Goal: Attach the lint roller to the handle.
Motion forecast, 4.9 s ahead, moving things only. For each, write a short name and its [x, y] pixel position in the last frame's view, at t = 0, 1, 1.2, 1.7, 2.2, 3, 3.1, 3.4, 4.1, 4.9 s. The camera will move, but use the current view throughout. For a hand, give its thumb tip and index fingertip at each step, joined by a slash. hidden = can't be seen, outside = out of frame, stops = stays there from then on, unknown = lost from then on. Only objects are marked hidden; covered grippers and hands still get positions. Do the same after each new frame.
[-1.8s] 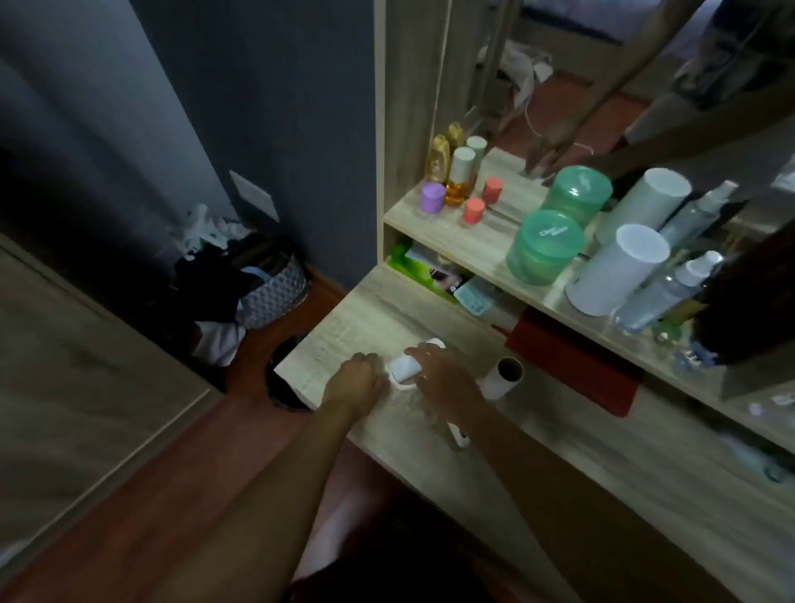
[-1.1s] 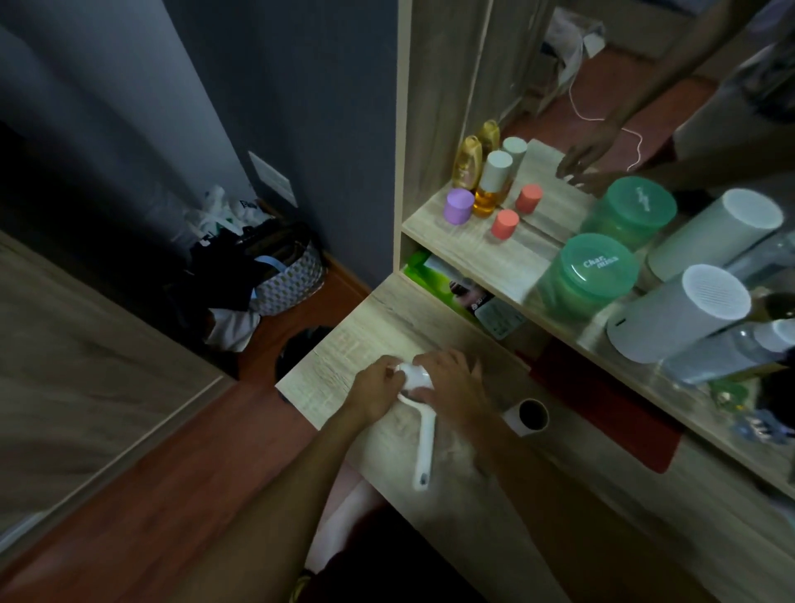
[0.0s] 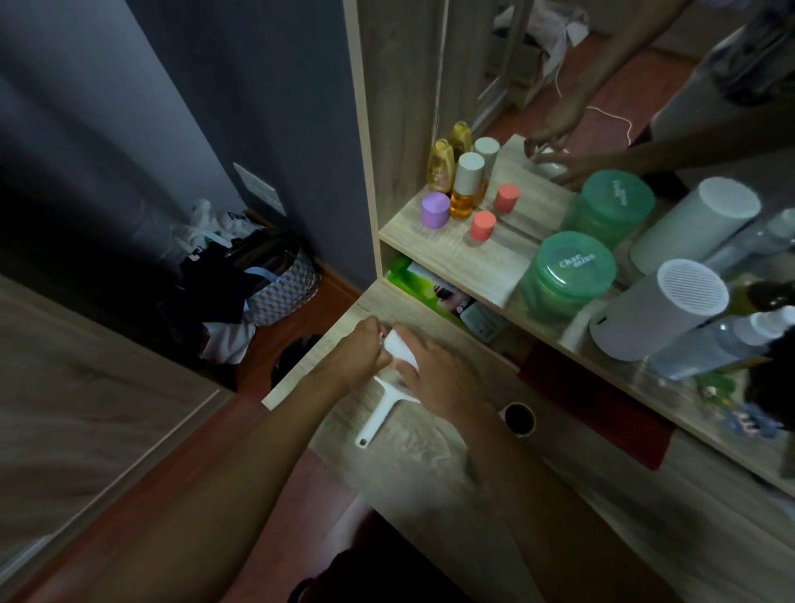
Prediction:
white lint roller handle: [391, 395] [393, 384] [396, 388] [392, 400] [384, 381] [374, 393] stops
white lint roll: [402, 351] [423, 364] [429, 364] [423, 365] [430, 371] [415, 396] [418, 398] [427, 419] [379, 396] [283, 384]
round white end cap: hidden hidden hidden hidden hidden [378, 372] [379, 375] [350, 374] [344, 376] [338, 379]
round white end cap: hidden hidden hidden hidden hidden hidden hidden hidden [401, 426] [349, 379]
left hand: [381, 355]/[381, 337] [399, 332]/[409, 330] [403, 336]/[412, 336] [393, 359]/[403, 369] [365, 340]/[362, 347] [389, 345]/[403, 367] [388, 349]/[400, 366] [368, 380]/[358, 372] [374, 361]/[375, 370] [256, 362]/[275, 376]
right hand: [395, 360]/[397, 319] [425, 342]/[427, 330] [406, 350]/[420, 338] [412, 348]/[421, 328] [421, 347]/[423, 339] [389, 381]/[400, 401] [393, 381]/[400, 402] [401, 398]/[407, 411] [362, 410]/[362, 382] [340, 387]/[345, 374]

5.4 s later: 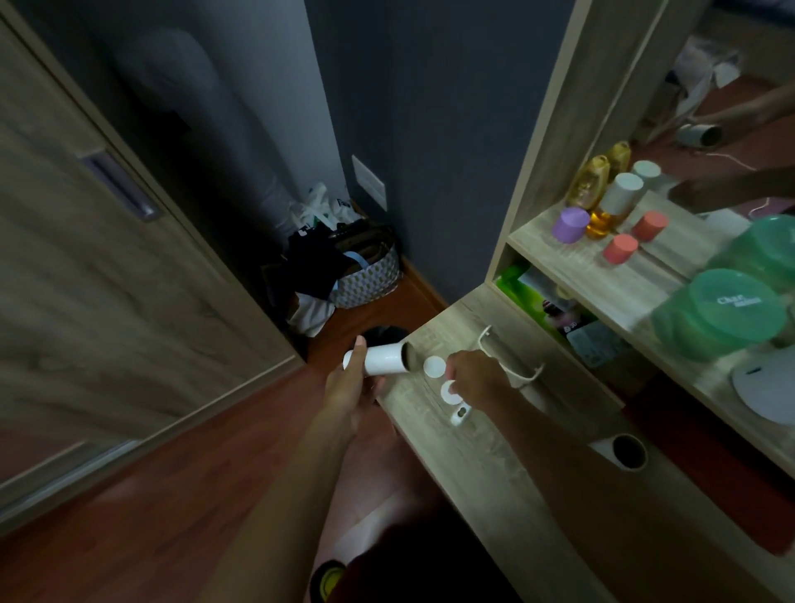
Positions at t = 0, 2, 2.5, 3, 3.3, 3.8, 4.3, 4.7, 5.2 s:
white lint roll: [379, 361] hidden [357, 363] [357, 363] [357, 363] hidden hidden hidden hidden
white lint roll: [617, 453] [617, 453] [617, 453] [617, 453] [617, 453] [617, 453] [600, 451] [544, 418] [519, 379]
round white end cap: [435, 367] [435, 367] [435, 367] [435, 367] [435, 367] [435, 367] [448, 365] [460, 364] [479, 362]
right hand: [452, 384]/[452, 373] [375, 379]/[395, 370] [365, 367]/[389, 357] [296, 316]/[332, 303] [292, 275]/[333, 249] [529, 376]/[563, 357] [603, 469]/[599, 443] [554, 425]/[566, 414] [536, 382]/[543, 372]

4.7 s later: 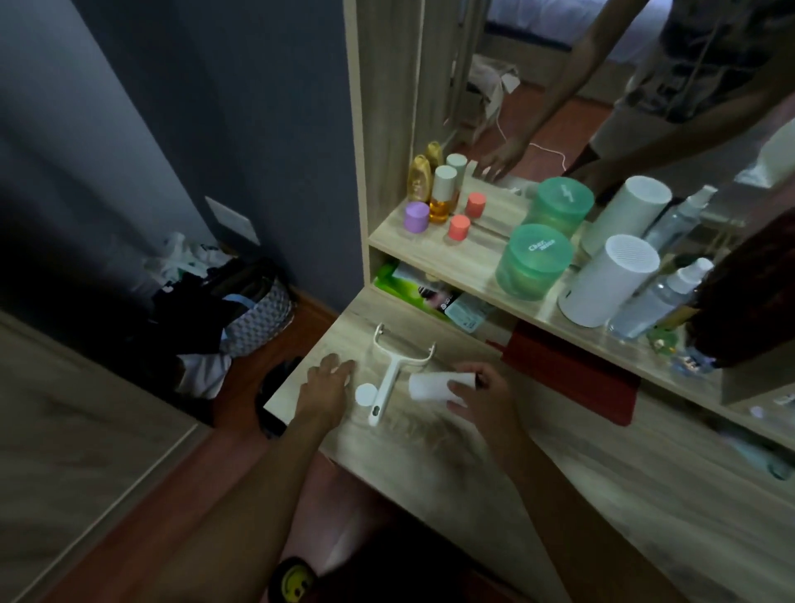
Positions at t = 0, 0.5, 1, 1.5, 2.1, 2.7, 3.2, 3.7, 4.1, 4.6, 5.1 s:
white lint roller handle: [395, 364] [395, 364] [395, 364] [395, 364] [395, 364] [395, 364] [395, 364] [395, 364] [395, 364] [411, 377] [422, 380]
white lint roll: [442, 387] [410, 359] [369, 371] [293, 368] [310, 369] [368, 346] [399, 344] [390, 350] [366, 359] [338, 356] [381, 338]
round white end cap: [358, 364] [370, 355] [327, 370] [247, 371] [267, 375] hidden hidden hidden [351, 375] [330, 372] [377, 361]
round white end cap: [366, 394] [366, 394] [366, 394] [362, 395] [355, 363] [395, 325] hidden hidden hidden hidden hidden
left hand: [339, 385]/[351, 362] [368, 349]/[374, 340] [325, 355]/[338, 354] [259, 360]/[267, 360] [279, 363]/[288, 364] [343, 347]/[357, 362] [391, 333]/[383, 355] [382, 317]/[393, 337] [371, 337]/[383, 331] [334, 332]/[343, 332] [373, 317]/[381, 315]
right hand: [449, 388]/[455, 375] [421, 356]/[425, 345] [376, 378]/[387, 360] [358, 400]/[355, 374] [355, 369]/[358, 343] [391, 340]/[394, 317] [389, 340]/[413, 318] [382, 339]/[396, 331] [379, 344]/[383, 343] [403, 385]/[405, 378] [384, 398]/[418, 316]

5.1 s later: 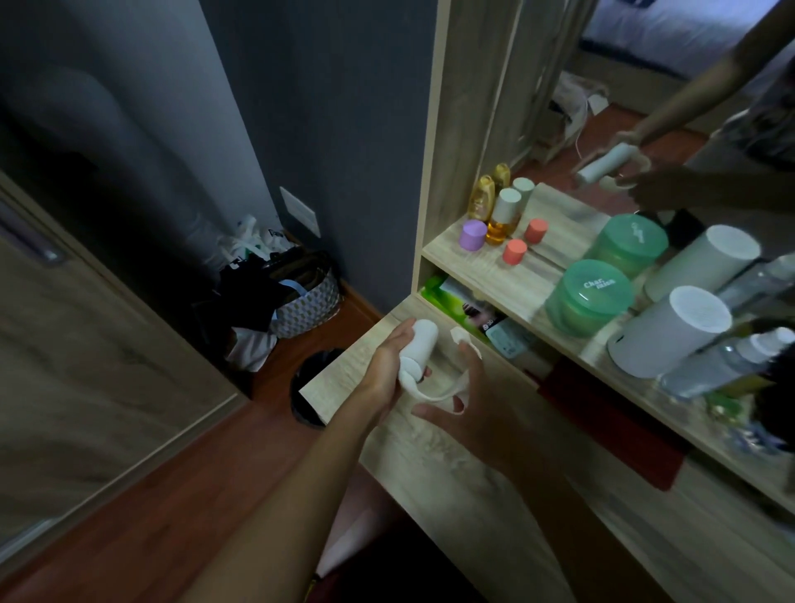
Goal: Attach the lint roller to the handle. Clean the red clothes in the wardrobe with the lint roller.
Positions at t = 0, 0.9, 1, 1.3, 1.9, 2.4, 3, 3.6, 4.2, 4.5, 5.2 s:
white lint roller handle: [450, 398] [469, 393] [468, 390] [475, 400] [471, 412] [472, 404] [456, 349] [453, 342] [169, 298] [19, 270] outside
white lint roll: [417, 349] [433, 349] [429, 352] [437, 355] [444, 364] [433, 377] [421, 309] [424, 299] [225, 245] [109, 238] [44, 201]
round white end cap: [410, 370] [416, 378] [409, 380] [413, 381] [415, 386] [414, 398] [390, 326] [386, 311] [178, 274] [64, 268] [7, 218]
wooden sliding wardrobe door: [87, 367] [87, 367] [87, 367] [87, 367] [87, 367] [87, 367] [87, 367] [87, 367] [87, 367] [87, 367] outside
left hand: [413, 328]/[421, 327] [425, 340]/[442, 323] [423, 341]/[440, 325] [433, 343]/[452, 329] [450, 345]/[469, 332] [444, 351]/[460, 339] [372, 270]/[424, 288] [349, 273]/[380, 294] [71, 335]/[77, 311] outside outside
right hand: [410, 409]/[456, 334] [416, 399]/[467, 343] [450, 362]/[479, 322] [477, 329]/[464, 334] [471, 309]/[465, 329] [442, 324]/[449, 336] [418, 360]/[460, 283] [436, 345]/[470, 284] [239, 301]/[251, 315] [125, 287]/[142, 307] [62, 241]/[58, 256]

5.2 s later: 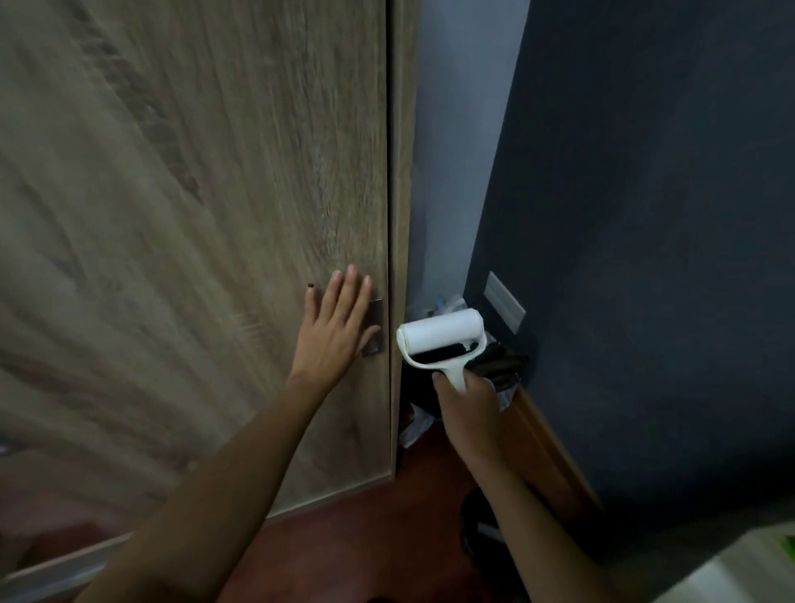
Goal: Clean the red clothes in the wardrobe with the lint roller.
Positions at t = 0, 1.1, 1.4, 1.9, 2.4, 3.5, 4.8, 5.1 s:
white lint roller handle: [452, 368] [359, 359] [278, 370] [155, 378] [130, 386] [115, 390] [206, 164] [83, 107]
white lint roll: [441, 331] [335, 327] [249, 339] [121, 348] [95, 356] [79, 358] [180, 123] [37, 47]
round white end cap: [402, 338] [298, 351] [210, 370] [74, 385] [48, 395] [31, 394] [136, 134] outside
wooden sliding wardrobe door: [217, 249] [74, 279] outside outside outside outside outside outside
red polo shirt: hidden hidden [185, 183] [185, 183] [185, 183] [185, 183] [113, 214] [99, 223]
left hand: [372, 321]/[359, 275] [276, 341]/[247, 294] [191, 361]/[146, 314] [13, 317]/outside outside outside outside outside
right hand: [440, 375]/[441, 398] [352, 372]/[368, 390] [272, 386]/[285, 405] [153, 398]/[170, 414] [118, 405]/[143, 423] [107, 407]/[109, 429] [177, 173]/[201, 197] [31, 115]/[74, 146]

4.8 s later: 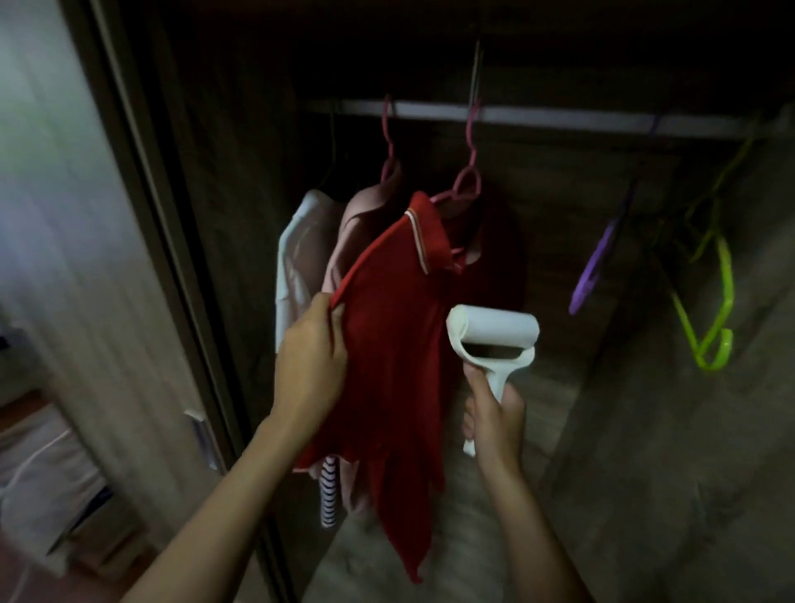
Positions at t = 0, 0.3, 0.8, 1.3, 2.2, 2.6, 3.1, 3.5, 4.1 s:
white lint roller handle: [498, 369] [435, 305] [383, 380] [374, 402] [385, 416] [352, 465] [361, 457] [442, 331] [480, 306]
white lint roll: [496, 327] [433, 259] [375, 345] [364, 369] [381, 385] [341, 446] [351, 435] [437, 297] [481, 275]
round white end cap: [456, 323] [392, 257] [340, 350] [330, 376] [349, 387] [314, 459] [324, 446] [405, 299] [453, 270]
red polo shirt: [397, 361] [385, 363] [386, 354] [375, 336] [389, 318] [382, 321] [384, 322] [370, 332] [364, 332]
left hand: [338, 303]/[338, 314] [317, 307]/[288, 309] [276, 338]/[260, 354] [279, 365]/[256, 370] [265, 388]/[271, 321] [253, 395]/[281, 328] [257, 408]/[271, 317] [241, 409]/[261, 316] [219, 406]/[251, 314]
right hand: [468, 364]/[477, 398] [400, 301]/[411, 329] [355, 378]/[368, 405] [343, 402]/[356, 426] [372, 422]/[379, 419] [349, 469]/[352, 470] [360, 460]/[362, 463] [433, 340]/[434, 341] [473, 311]/[470, 314]

